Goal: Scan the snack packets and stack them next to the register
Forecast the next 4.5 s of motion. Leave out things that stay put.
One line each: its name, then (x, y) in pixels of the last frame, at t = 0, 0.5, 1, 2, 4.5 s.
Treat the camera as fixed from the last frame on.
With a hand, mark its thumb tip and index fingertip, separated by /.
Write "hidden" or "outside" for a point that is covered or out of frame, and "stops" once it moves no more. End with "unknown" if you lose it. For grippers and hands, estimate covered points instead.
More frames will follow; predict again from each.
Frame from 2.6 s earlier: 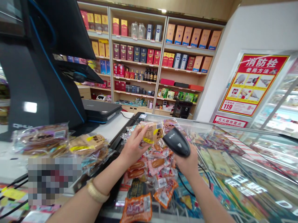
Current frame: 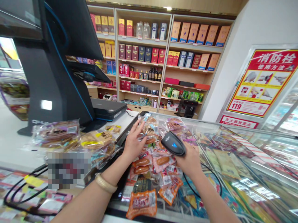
blue-label clear snack packet: (150, 125) (122, 123) (115, 130) (115, 130) hidden
blue-label clear snack packet: hidden (142, 131) (142, 131) (145, 130) (113, 128)
left hand: (146, 136)/(145, 122) (130, 129)/(122, 120) (138, 132)/(122, 127) (144, 135)/(140, 128) (133, 132)/(122, 122)

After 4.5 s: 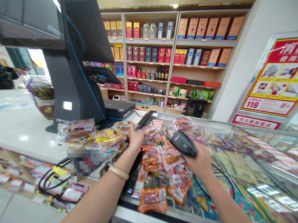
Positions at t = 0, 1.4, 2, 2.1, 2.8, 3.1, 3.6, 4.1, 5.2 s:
purple-label clear snack packet: (151, 133) (156, 123) (128, 125) (126, 125) (126, 125) (126, 125) (126, 125) (126, 125) hidden
purple-label clear snack packet: hidden hidden (149, 134) (149, 134) (151, 133) (153, 135) (157, 135) (155, 123) (125, 124)
left hand: (142, 130)/(132, 121) (155, 133)/(149, 118) (138, 127)/(125, 120) (140, 129)/(131, 121) (150, 138)/(151, 135) (150, 136)/(149, 133) (155, 139)/(154, 130) (149, 132)/(154, 122) (143, 131)/(141, 124)

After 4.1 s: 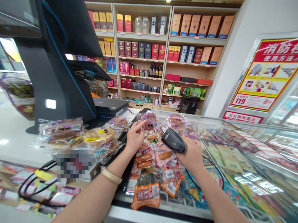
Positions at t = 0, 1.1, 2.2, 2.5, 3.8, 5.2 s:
black handheld barcode scanner: (174, 141) (175, 141) (174, 141) (175, 140) (178, 139) (193, 131)
purple-label clear snack packet: (149, 121) (117, 122) (117, 122) (117, 122) hidden hidden
blue-label clear snack packet: hidden (145, 134) (152, 136) (152, 124) (117, 118) (114, 118)
left hand: (142, 130)/(147, 120) (136, 130)/(134, 123) (146, 136)/(148, 133) (148, 132)/(150, 127) (132, 123)/(119, 115) (172, 123)/(166, 127)
right hand: (176, 147)/(177, 145) (175, 147)/(177, 145) (175, 147)/(176, 145) (176, 147)/(177, 144) (178, 145)/(179, 143) (191, 136)/(193, 135)

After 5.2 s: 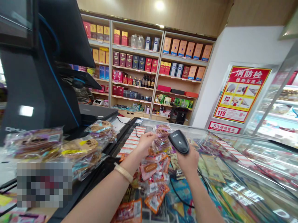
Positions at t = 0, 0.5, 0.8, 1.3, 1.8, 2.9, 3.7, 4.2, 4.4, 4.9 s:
black handheld barcode scanner: (179, 142) (171, 146) (171, 147) (167, 155) (173, 152) (177, 145) (165, 153) (167, 152) (166, 153) (169, 151)
purple-label clear snack packet: (161, 132) (145, 128) (143, 127) (98, 123) (98, 123) (98, 123) (98, 123) (98, 123) (98, 123) hidden
purple-label clear snack packet: hidden hidden hidden (163, 134) (163, 134) (161, 135) (143, 132) (126, 124) (105, 119) (100, 120)
left hand: (159, 135)/(154, 138) (142, 135)/(136, 138) (141, 134)/(135, 138) (112, 127)/(110, 129) (144, 140)/(142, 134) (155, 143)/(155, 140) (141, 137)/(138, 136) (127, 131)/(125, 129) (112, 123)/(110, 120) (122, 125)/(124, 125)
right hand: (177, 148)/(180, 146) (171, 152)/(172, 149) (172, 154)/(171, 150) (166, 160)/(168, 155) (172, 156)/(174, 154) (176, 150)/(179, 149) (168, 158)/(167, 154) (168, 157)/(168, 155) (167, 158)/(168, 156) (169, 156)/(171, 153)

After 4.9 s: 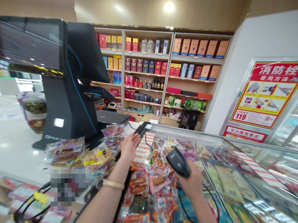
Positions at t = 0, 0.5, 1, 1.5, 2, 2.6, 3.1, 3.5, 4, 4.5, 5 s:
black handheld barcode scanner: (178, 162) (188, 158) (184, 159) (179, 160) (181, 160) (185, 159) (185, 159) (176, 162) (177, 162) (180, 161) (182, 160)
blue-label clear snack packet: (169, 146) (167, 144) (164, 141) (157, 142) (141, 146) (141, 148) (141, 148) hidden hidden hidden hidden
purple-label clear snack packet: hidden hidden hidden hidden (167, 149) (168, 151) (162, 150) (157, 144) (151, 141) (138, 143) (138, 145)
right hand: (178, 168)/(180, 165) (185, 164)/(189, 163) (184, 164)/(185, 162) (179, 166)/(181, 164) (181, 166)/(183, 165) (185, 165)/(187, 165) (184, 164)/(187, 165) (179, 169)/(179, 165) (178, 169)/(178, 164) (180, 167)/(182, 165) (181, 166)/(184, 163)

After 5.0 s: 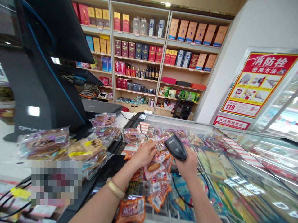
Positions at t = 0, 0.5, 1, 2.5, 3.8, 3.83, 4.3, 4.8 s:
black handheld barcode scanner: (176, 147) (176, 147) (169, 151) (180, 146) (172, 149) (173, 149) (180, 146) (180, 144)
purple-label clear snack packet: (160, 142) (153, 139) (149, 133) (134, 136) hidden hidden hidden hidden
yellow-label clear snack packet: hidden (163, 139) (163, 139) (164, 143) (143, 126) (141, 126) (131, 130) (132, 132)
left hand: (155, 150)/(159, 142) (149, 139)/(145, 135) (146, 137)/(143, 129) (158, 151)/(162, 149) (138, 135)/(138, 128) (136, 135)/(136, 127) (139, 138)/(136, 128) (160, 145)/(157, 148)
right hand: (175, 154)/(177, 151) (175, 153)/(178, 150) (171, 156)/(171, 154) (179, 152)/(182, 151) (172, 156)/(173, 151) (173, 155)/(174, 151) (179, 152)/(181, 151) (181, 151)/(183, 149)

